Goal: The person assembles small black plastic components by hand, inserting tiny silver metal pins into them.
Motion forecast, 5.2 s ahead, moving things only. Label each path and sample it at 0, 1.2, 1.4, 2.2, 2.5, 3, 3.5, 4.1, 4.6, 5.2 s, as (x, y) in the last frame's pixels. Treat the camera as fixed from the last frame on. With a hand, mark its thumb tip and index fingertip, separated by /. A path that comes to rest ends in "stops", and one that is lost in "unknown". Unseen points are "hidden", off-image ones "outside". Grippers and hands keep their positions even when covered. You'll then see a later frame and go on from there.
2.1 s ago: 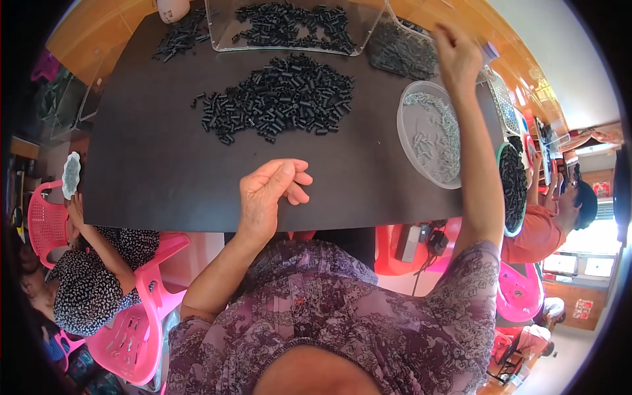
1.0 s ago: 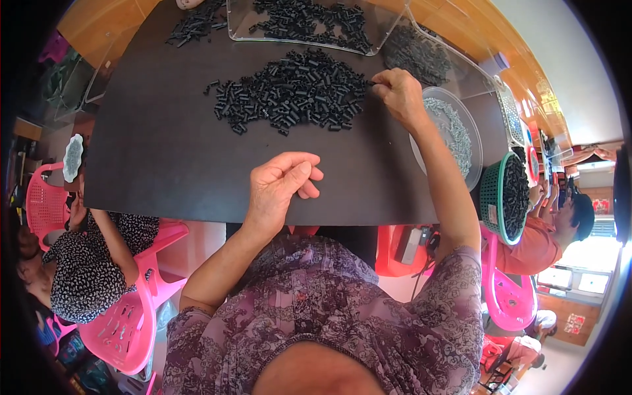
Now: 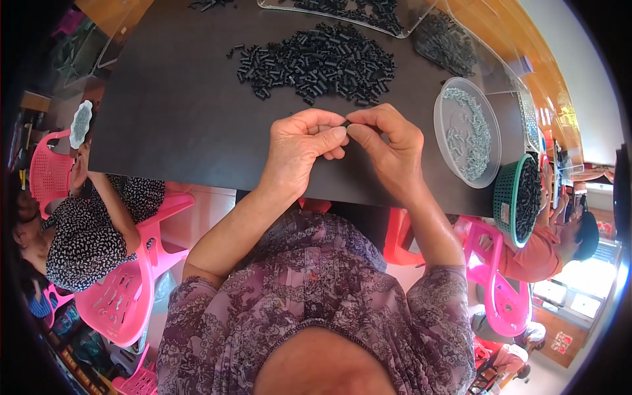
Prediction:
black plastic tube: (347, 123) (342, 140) (340, 141) (342, 141) (349, 141) (358, 149) (349, 143) (346, 138) (345, 138) (339, 120)
small black plastic insert: hidden hidden hidden hidden hidden hidden hidden hidden (391, 56) (362, 102)
tiny silver metal pin: hidden hidden hidden hidden (446, 126) (366, 149) hidden hidden hidden hidden
left hand: (342, 129)/(343, 122) (339, 143)/(340, 139) (339, 143)/(339, 139) (338, 144)/(341, 138) (346, 144)/(347, 138) (353, 154)/(358, 144) (349, 150)/(354, 138) (345, 142)/(348, 134) (346, 142)/(347, 134) (337, 124)/(340, 117)
right hand: (355, 129)/(356, 119) (457, 127)/(460, 119) (457, 130)/(457, 123) (446, 132)/(449, 133) (451, 131)/(452, 131) (375, 151)/(374, 155) (361, 141)/(360, 150) (405, 65)/(407, 61) (394, 52)/(395, 52) (369, 104)/(366, 95)

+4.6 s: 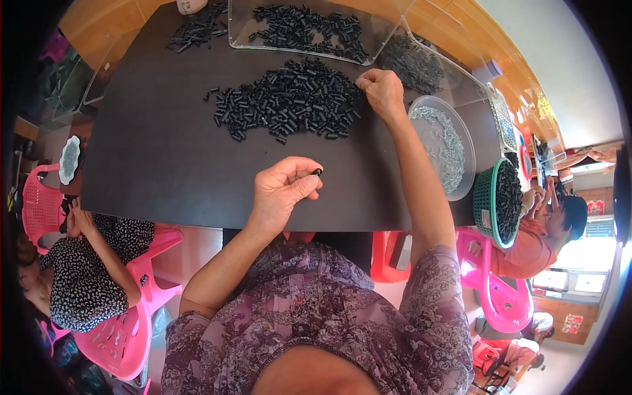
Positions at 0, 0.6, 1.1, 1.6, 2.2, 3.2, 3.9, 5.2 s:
black plastic tube: (317, 173) (309, 157) (304, 164) (303, 168) (310, 174) (308, 181) hidden (301, 189)
small black plastic insert: (357, 85) (330, 137) (310, 167) (321, 165) (315, 165) (313, 176) hidden (303, 183)
left hand: (318, 177)/(319, 168) (307, 161)/(310, 153) (303, 168)/(303, 156) (302, 173)/(303, 162) (309, 179)/(310, 170) (311, 187)/(309, 175) (305, 183)/(308, 186) (293, 184)/(303, 186)
right hand: (360, 81)/(361, 80) (336, 139)/(333, 129) (317, 173)/(314, 160) (326, 170)/(324, 158) (323, 167)/(322, 155) (320, 177)/(320, 168) (317, 188)/(310, 174) (303, 191)/(301, 173)

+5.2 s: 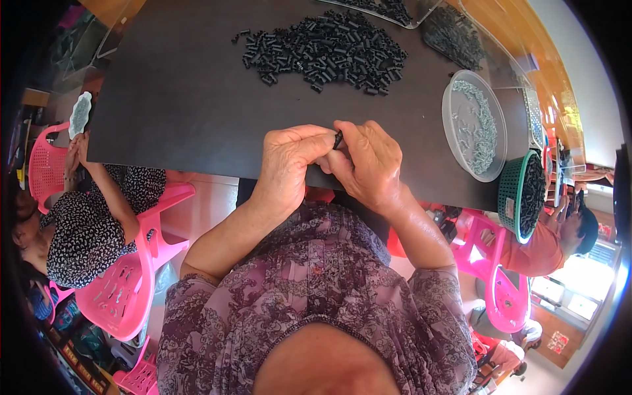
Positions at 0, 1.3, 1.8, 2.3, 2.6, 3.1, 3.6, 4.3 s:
black plastic tube: (337, 142) (333, 148) (459, 73) (504, 31) hidden hidden hidden hidden
small black plastic insert: (340, 135) (334, 142) (461, 69) (502, 27) hidden hidden hidden hidden
black plastic tube: hidden hidden hidden hidden hidden (367, 103) (368, 136) (362, 126)
left hand: (330, 134)/(339, 138) (320, 137)/(329, 141) (320, 123)/(322, 105) (331, 107)/(339, 92) (364, 96)/(362, 96) (363, 105)/(357, 106) (368, 137)/(369, 131) (360, 121)/(367, 115)
right hand: (338, 145)/(339, 123) (330, 148)/(338, 126) (447, 76)/(461, 55) (498, 30)/(501, 23) (492, 20)/(497, 21) (475, 91)/(474, 85) (448, 119)/(446, 114) (429, 125)/(433, 113)

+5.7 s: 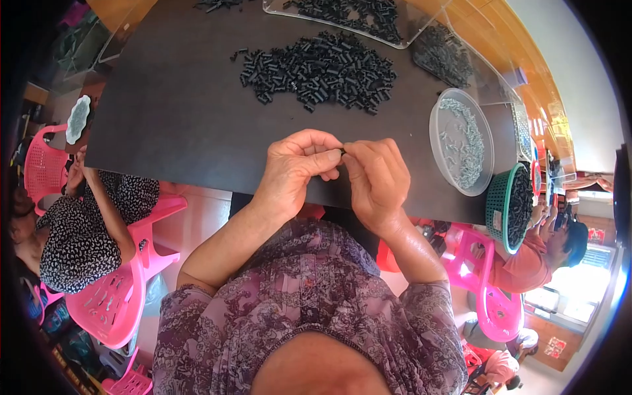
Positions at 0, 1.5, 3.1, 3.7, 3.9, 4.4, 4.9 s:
black plastic tube: (342, 152) (317, 144) (330, 155) (324, 155) (327, 153) (328, 145) (331, 158)
small black plastic insert: hidden (327, 136) (334, 151) (326, 153) (330, 149) (329, 142) (336, 149)
left hand: (336, 150)/(337, 144) (309, 147)/(315, 140) (327, 158)/(331, 151) (323, 161)/(324, 151) (325, 155)/(327, 151) (323, 148)/(325, 148) (318, 147)/(335, 161)
right hand: (350, 156)/(352, 147) (336, 143)/(338, 133) (344, 155)/(342, 148) (337, 152)/(336, 148) (338, 152)/(336, 144) (328, 165)/(338, 132) (328, 166)/(336, 140)

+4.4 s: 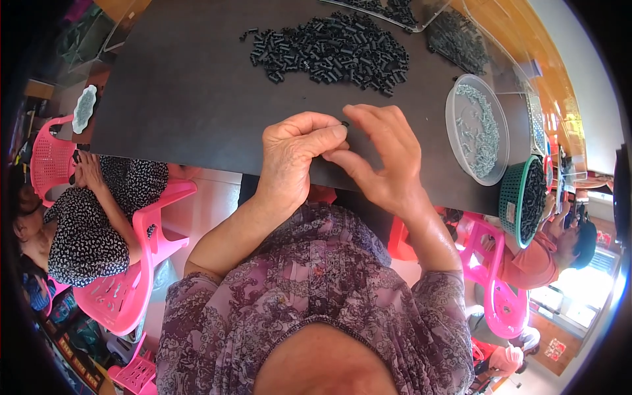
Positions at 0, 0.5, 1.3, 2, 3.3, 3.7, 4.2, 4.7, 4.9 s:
black plastic tube: (345, 125) (348, 139) (344, 148) (515, 38) hidden hidden hidden hidden hidden
small black plastic insert: (346, 122) (354, 129) (344, 141) (516, 35) hidden hidden hidden hidden hidden
black plastic tube: hidden hidden hidden hidden (383, 98) (365, 113) (360, 122) (360, 124) (355, 129)
left hand: (339, 128)/(342, 129) (335, 126)/(352, 142) (332, 132)/(342, 144) (360, 120)/(361, 110) (360, 122)/(360, 113) (364, 118)/(364, 104) (354, 126)/(352, 116) (354, 128)/(355, 117) (353, 131)/(352, 122)
right hand: (345, 147)/(356, 112) (345, 147)/(354, 120) (339, 153)/(348, 130) (510, 39)/(516, 30) (388, 103)/(393, 100) (373, 119)/(368, 116) (372, 125)/(372, 114) (369, 130)/(369, 121) (366, 134)/(368, 125)

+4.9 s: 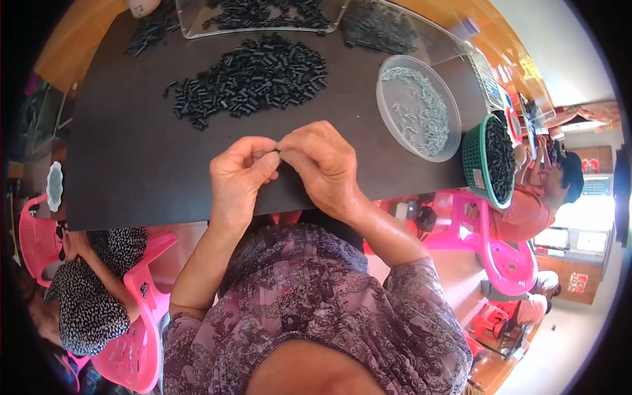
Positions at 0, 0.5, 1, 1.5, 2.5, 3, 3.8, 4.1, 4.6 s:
tiny silver metal pin: hidden hidden hidden (397, 103) (300, 148) hidden hidden hidden hidden
right hand: (290, 152)/(286, 144) (401, 107)/(397, 99) (398, 104)/(393, 97) (404, 107)/(402, 101) (315, 146)/(311, 137) (291, 165)/(278, 143) (294, 151)/(287, 138) (297, 154)/(287, 136) (343, 79)/(341, 74)

